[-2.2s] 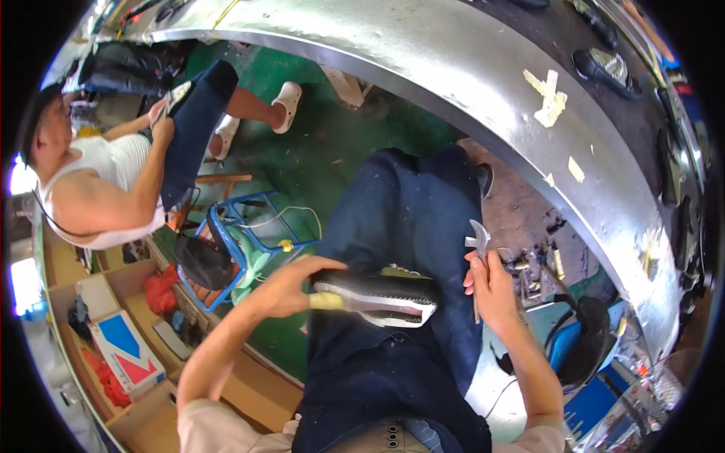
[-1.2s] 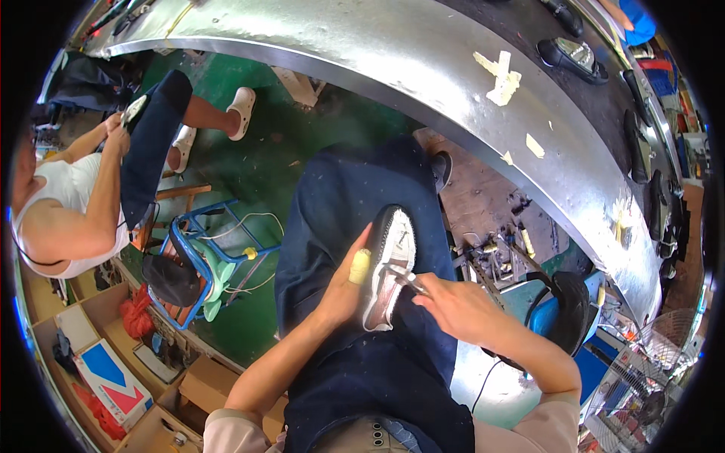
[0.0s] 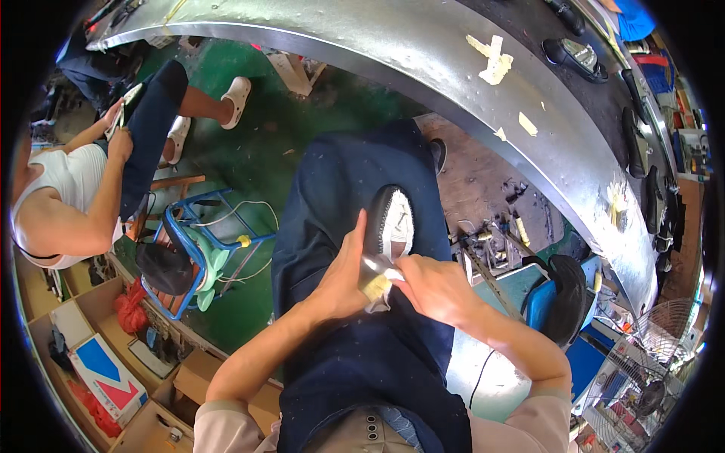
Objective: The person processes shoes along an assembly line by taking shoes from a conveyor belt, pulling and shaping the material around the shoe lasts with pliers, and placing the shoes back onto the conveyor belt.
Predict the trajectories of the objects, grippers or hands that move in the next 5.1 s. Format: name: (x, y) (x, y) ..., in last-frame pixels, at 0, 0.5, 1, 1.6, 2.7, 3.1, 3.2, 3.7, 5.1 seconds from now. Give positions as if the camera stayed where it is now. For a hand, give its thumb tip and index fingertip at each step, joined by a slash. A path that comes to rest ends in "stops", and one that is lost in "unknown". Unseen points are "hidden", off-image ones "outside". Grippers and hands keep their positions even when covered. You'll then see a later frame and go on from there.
metal lasting pliers: (391, 272) (397, 258) (418, 229) (486, 205) (562, 141) stops
black and olive shoe on a last: (389, 243) (385, 244) (383, 241) (366, 235) (427, 194) (567, 181) (596, 155) (627, 135) (637, 166)
black and olive shoe on a last: hidden hidden hidden hidden outside outside outside outside (414, 14)
left hand: (388, 284)/(358, 208) (372, 243)/(360, 203) (399, 250)/(370, 197) (337, 210)/(347, 198) (362, 173)/(396, 173) (428, 167)/(425, 112) (385, 144)/(375, 101) (343, 91)/(347, 59) (395, 14)/outside
right hand: (391, 282)/(402, 269) (399, 265)/(411, 263) (417, 246)/(424, 239) (486, 207)/(476, 210) (420, 242)/(419, 205) (576, 199)/(536, 183) (610, 170)/(579, 160) (616, 139)/(620, 159) outside

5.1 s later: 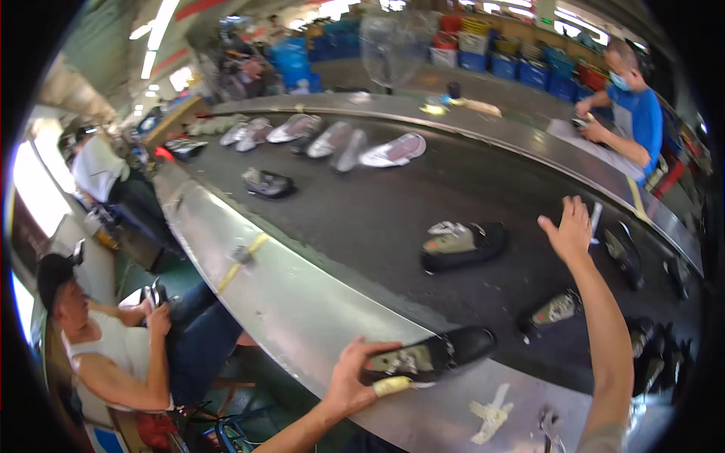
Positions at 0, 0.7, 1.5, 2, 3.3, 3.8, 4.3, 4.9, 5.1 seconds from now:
metal lasting pliers: (551, 433) (551, 433) (551, 433) (551, 433) (551, 433) (542, 435) outside outside outside
black and olive shoe on a last: (594, 224) (543, 340) outside outside outside outside outside outside outside
black and olive shoe on a last: (428, 356) (413, 353) (374, 369) stops
left hand: (403, 387)/(388, 346) (397, 382)/(372, 355) outside outside outside outside outside outside outside
right hand: (540, 224)/(565, 209) (624, 316)/(594, 315) outside outside outside outside/(560, 446) outside outside outside

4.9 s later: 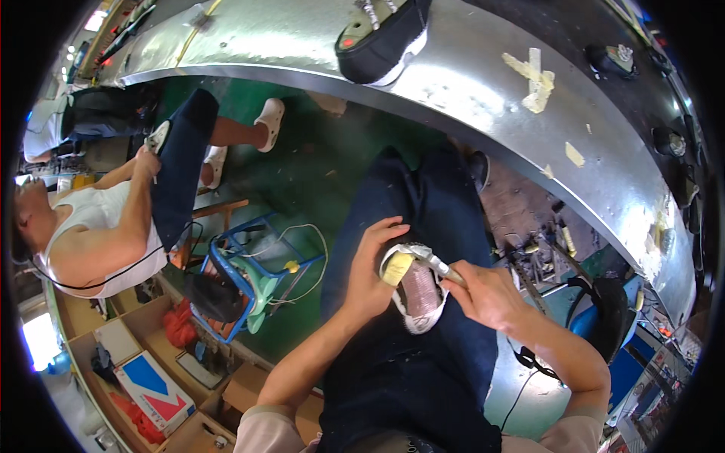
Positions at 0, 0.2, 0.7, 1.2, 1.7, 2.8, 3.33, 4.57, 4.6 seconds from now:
metal lasting pliers: (439, 267) (436, 273) (436, 266) (437, 314) (436, 304) (439, 309) (462, 294) (477, 257) (475, 258)
black and olive shoe on a last: (415, 288) (411, 290) (421, 299) (427, 284) (415, 268) (422, 266) (437, 281) (427, 282) (427, 279)
left hand: (410, 259)/(405, 227) (404, 264)/(404, 229) (414, 264)/(418, 231) (420, 244)/(430, 218) (392, 285)/(417, 281) (416, 278)/(428, 274) (426, 308)/(407, 266) (452, 330)/(425, 256) (455, 315)/(428, 255)
right hand: (445, 285)/(457, 280) (442, 292)/(454, 286) (446, 290)/(454, 278) (467, 323)/(465, 306) (451, 320)/(460, 308) (449, 322)/(454, 326) (469, 314)/(486, 304) (434, 309)/(457, 282) (436, 302)/(455, 279)

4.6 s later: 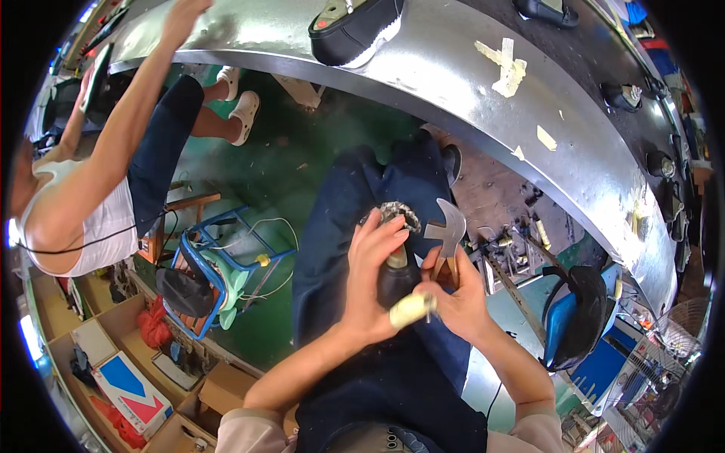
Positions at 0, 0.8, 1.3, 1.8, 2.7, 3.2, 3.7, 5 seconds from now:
metal lasting pliers: (447, 241) (487, 241) (416, 270) (423, 282) (410, 271) (403, 297) (409, 275) (441, 269)
black and olive shoe on a last: (399, 263) (418, 259) (407, 251) (410, 263) (397, 259) (403, 266) (401, 263) (399, 251)
left hand: (428, 300)/(399, 236) (367, 291)/(375, 262) (383, 250)/(382, 219) (385, 266)/(383, 232) (390, 280)/(362, 232) (415, 310)/(367, 231) (376, 254)/(379, 229) (358, 226)/(402, 222)
right hand: (409, 287)/(427, 264) (447, 279)/(455, 262) (427, 297)/(427, 295) (433, 304)/(446, 300) (414, 292)/(426, 288) (414, 307)/(430, 297) (414, 295)/(424, 295) (414, 314)/(438, 268)

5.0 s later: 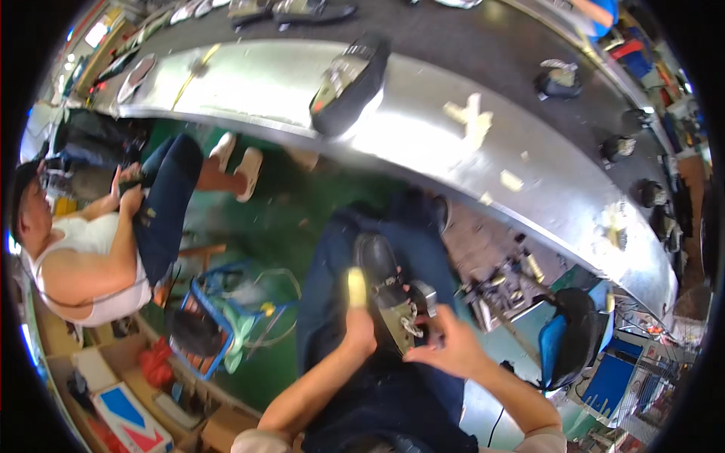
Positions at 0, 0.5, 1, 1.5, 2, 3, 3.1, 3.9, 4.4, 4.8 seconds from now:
metal lasting pliers: (428, 308) (551, 92) (442, 173) (418, 316) (417, 350) (445, 275) (434, 261) (423, 247) (417, 306) (406, 292)
black and olive shoe on a last: (389, 294) (534, 72) (574, 116) stops
black and olive shoe on a last: (349, 86) (349, 86) (380, 139) (387, 316) (402, 341) (373, 296) (377, 290) (391, 296) (387, 301) (381, 303)
left hand: (354, 275)/(393, 270) (330, 172)/(290, 136) (391, 201)/(351, 155) (370, 315)/(363, 290) (394, 306)/(386, 285) (340, 242)/(350, 224) (365, 254)/(360, 229) (392, 277)/(390, 242) (381, 279)/(379, 247) (379, 281)/(376, 251)
right hand: (407, 349)/(426, 308) (528, 105)/(548, 112) (422, 201)/(446, 175) (401, 339)/(410, 329) (406, 381)/(410, 371) (427, 287)/(430, 286) (409, 280)/(423, 268) (412, 262)/(418, 254) (417, 303)/(408, 300) (398, 306)/(409, 303)

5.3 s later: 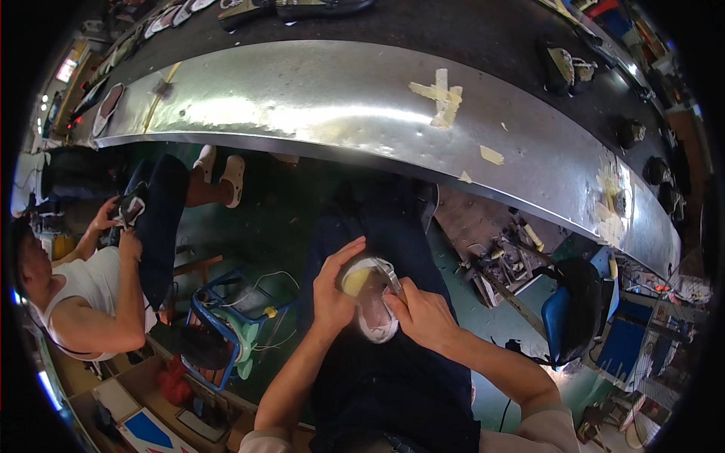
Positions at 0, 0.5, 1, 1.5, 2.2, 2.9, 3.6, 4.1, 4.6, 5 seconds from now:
metal lasting pliers: (393, 282) (425, 274) (396, 273) (402, 319) (395, 330) (394, 315) (417, 298) (416, 291) (399, 268) (406, 284)
black and olive shoe on a last: (370, 298) (379, 294) (373, 295) (388, 288) (377, 298) (383, 298) (402, 299) (396, 302) (384, 303) (381, 319)
left hand: (366, 274)/(361, 245) (370, 264)/(372, 236) (346, 278)/(347, 241) (347, 299)/(349, 272) (369, 289)/(394, 298) (376, 293)/(400, 300) (393, 332)/(375, 292) (398, 299)/(370, 251) (396, 309)/(361, 252) (413, 360)/(377, 284)
right hand: (388, 298)/(400, 294) (401, 292)/(411, 280) (401, 293)/(412, 282) (430, 328)/(430, 320) (407, 342)/(425, 331) (402, 327)/(420, 310) (430, 310)/(436, 293) (423, 305)/(429, 290) (411, 281)/(421, 265) (391, 337)/(390, 268)

